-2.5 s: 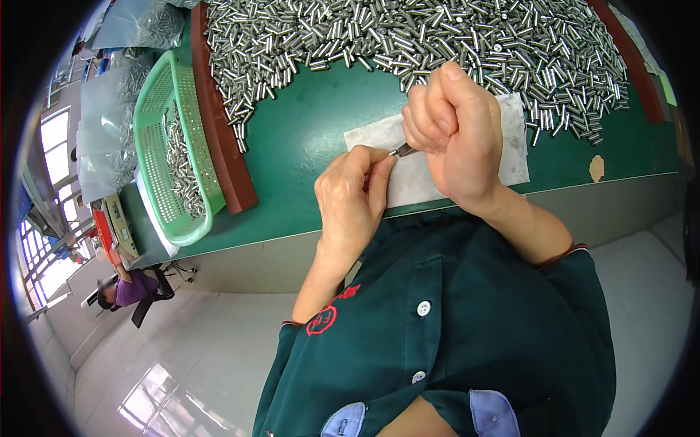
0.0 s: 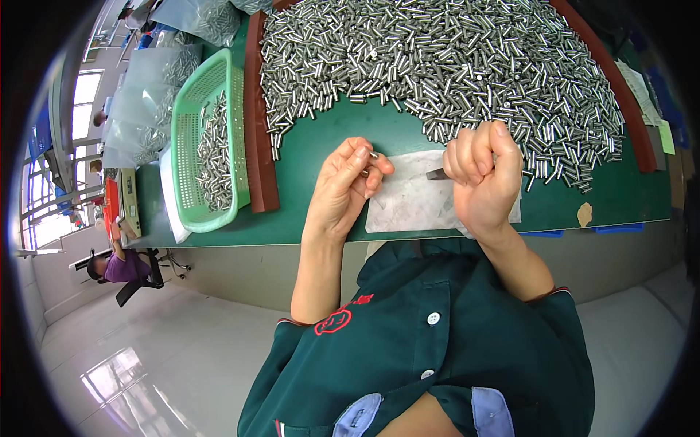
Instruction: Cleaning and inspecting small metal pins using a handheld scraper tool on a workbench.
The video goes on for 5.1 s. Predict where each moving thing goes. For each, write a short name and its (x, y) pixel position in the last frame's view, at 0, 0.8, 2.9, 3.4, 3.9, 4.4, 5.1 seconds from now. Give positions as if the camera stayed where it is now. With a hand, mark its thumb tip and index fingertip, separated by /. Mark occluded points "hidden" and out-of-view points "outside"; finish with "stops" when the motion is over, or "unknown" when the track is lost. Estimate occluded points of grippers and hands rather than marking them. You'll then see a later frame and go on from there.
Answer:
metal scraper blade: hidden (436, 174) (441, 176) (439, 175) (438, 175) (436, 175) (418, 185)
small metal pin: hidden hidden hidden (361, 116) (360, 112) (399, 190) (399, 189)
left hand: (358, 147)/(369, 151) (364, 107)/(357, 104) (354, 112)/(348, 109) (358, 119)/(357, 113) (357, 115)/(357, 112) (396, 195)/(393, 188) (400, 194)/(392, 189)

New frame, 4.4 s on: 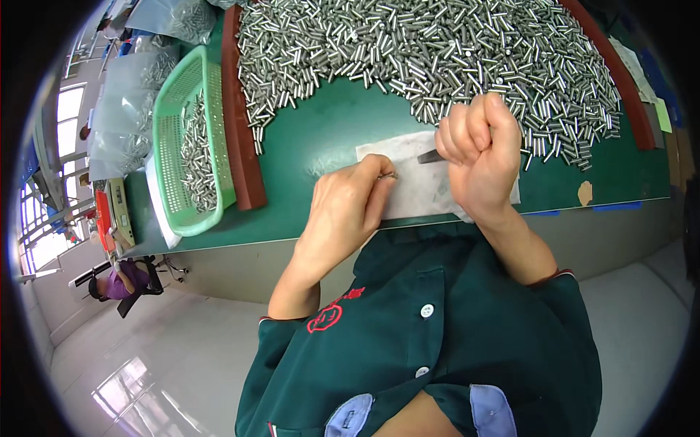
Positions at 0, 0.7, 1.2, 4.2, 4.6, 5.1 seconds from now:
metal scraper blade: (429, 157) (410, 169) (412, 170) (425, 181) (423, 181) (433, 173)
left hand: (387, 182)/(383, 174) (391, 180)/(383, 175) (390, 181)/(382, 175) (393, 192)/(386, 195) stops
right hand: (489, 95)/(483, 143) (451, 98)/(450, 149) (447, 103)/(450, 154) (459, 109)/(461, 159) (450, 114)/(454, 165) (420, 130)/(431, 171)

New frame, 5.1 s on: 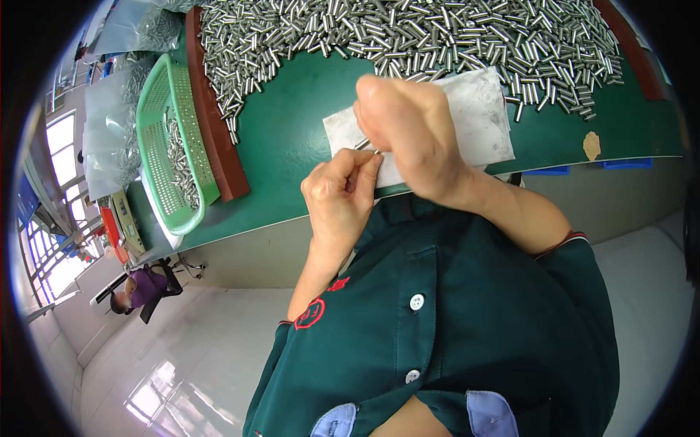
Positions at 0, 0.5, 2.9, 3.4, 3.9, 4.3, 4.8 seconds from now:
metal scraper blade: (398, 131) (410, 120) (408, 113) (404, 112) (406, 114) (407, 115) (394, 125)
small metal pin: (377, 152) (321, 150) hidden hidden hidden hidden hidden
small metal pin: hidden hidden hidden (328, 51) (330, 51) (333, 54) (384, 144)
left hand: (374, 159)/(365, 165) (313, 152)/(321, 136) (329, 59)/(318, 62) (327, 60)/(323, 54) (323, 59)/(323, 48) (327, 63)/(326, 56) (373, 154)/(365, 152)
right hand: (369, 84)/(395, 129) (462, 31)/(470, 90) (470, 34)/(475, 87) (470, 33)/(475, 87) unknown

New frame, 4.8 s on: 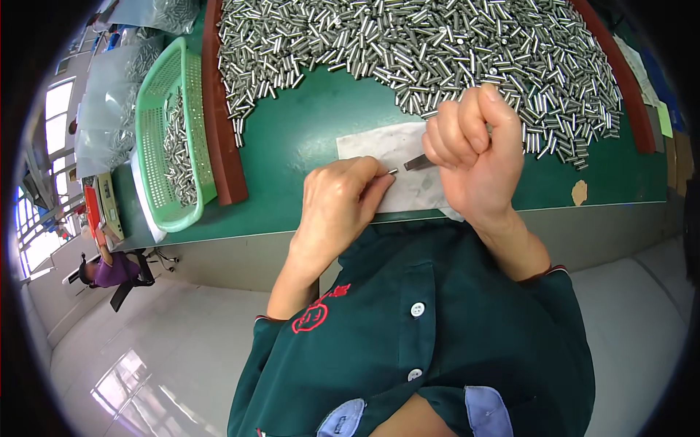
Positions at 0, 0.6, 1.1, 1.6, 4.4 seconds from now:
left hand: (381, 180)/(375, 177) (384, 178)/(376, 180) (384, 180)/(375, 182) (382, 174)/(374, 176) (291, 90)/(308, 80)
right hand: (482, 86)/(480, 144) (461, 91)/(461, 146) (456, 93)/(455, 149) (450, 94)/(447, 149) (464, 94)/(461, 144)

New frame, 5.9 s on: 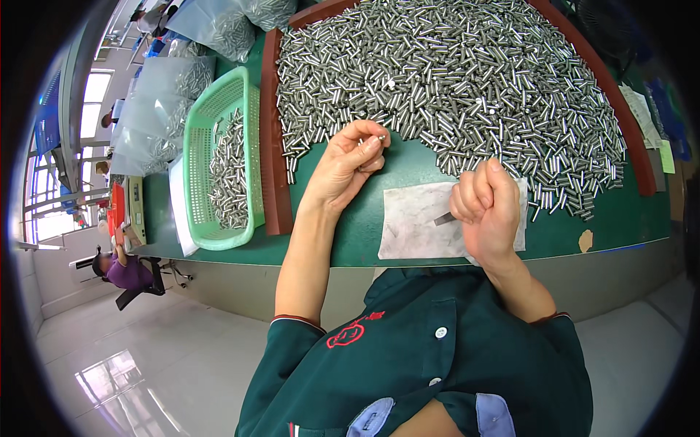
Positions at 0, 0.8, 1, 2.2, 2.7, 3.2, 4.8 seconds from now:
small metal pin: (381, 138) (381, 145) (389, 156) (422, 217) (422, 217) (419, 214) (377, 184)
left hand: (372, 139)/(376, 133) (373, 145)/(381, 142) (379, 153)/(386, 156) (415, 221)/(409, 223) (415, 221)/(410, 224) (417, 223)/(410, 226) (368, 177)/(378, 177)
right hand: (491, 161)/(487, 203) (492, 163)/(489, 207) (491, 160)/(488, 204) (484, 163)/(475, 207) (485, 163)/(477, 208) (452, 180)/(449, 220) (509, 159)/(501, 200)

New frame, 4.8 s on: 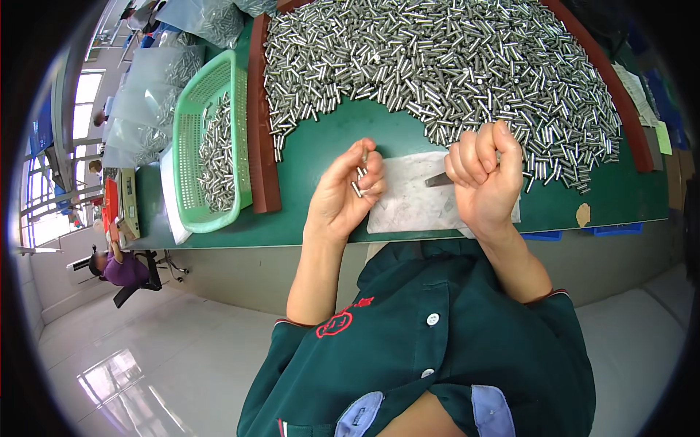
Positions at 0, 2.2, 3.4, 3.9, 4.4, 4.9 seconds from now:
metal scraper blade: (437, 180) (436, 182) (436, 185) (444, 178) (453, 171) (461, 166)
small metal pin: hidden (372, 122) (418, 189) (417, 189) (410, 182) (383, 162)
left hand: (353, 150)/(364, 149) (361, 120)/(374, 118) (410, 195)/(404, 195) (411, 195)/(406, 198) (403, 186)/(398, 186) (371, 157)/(386, 150)
right hand: (497, 125)/(490, 167) (493, 128)/(489, 171) (479, 125)/(474, 170) (453, 143)/(452, 188) (516, 126)/(502, 169) (530, 120)/(517, 161)

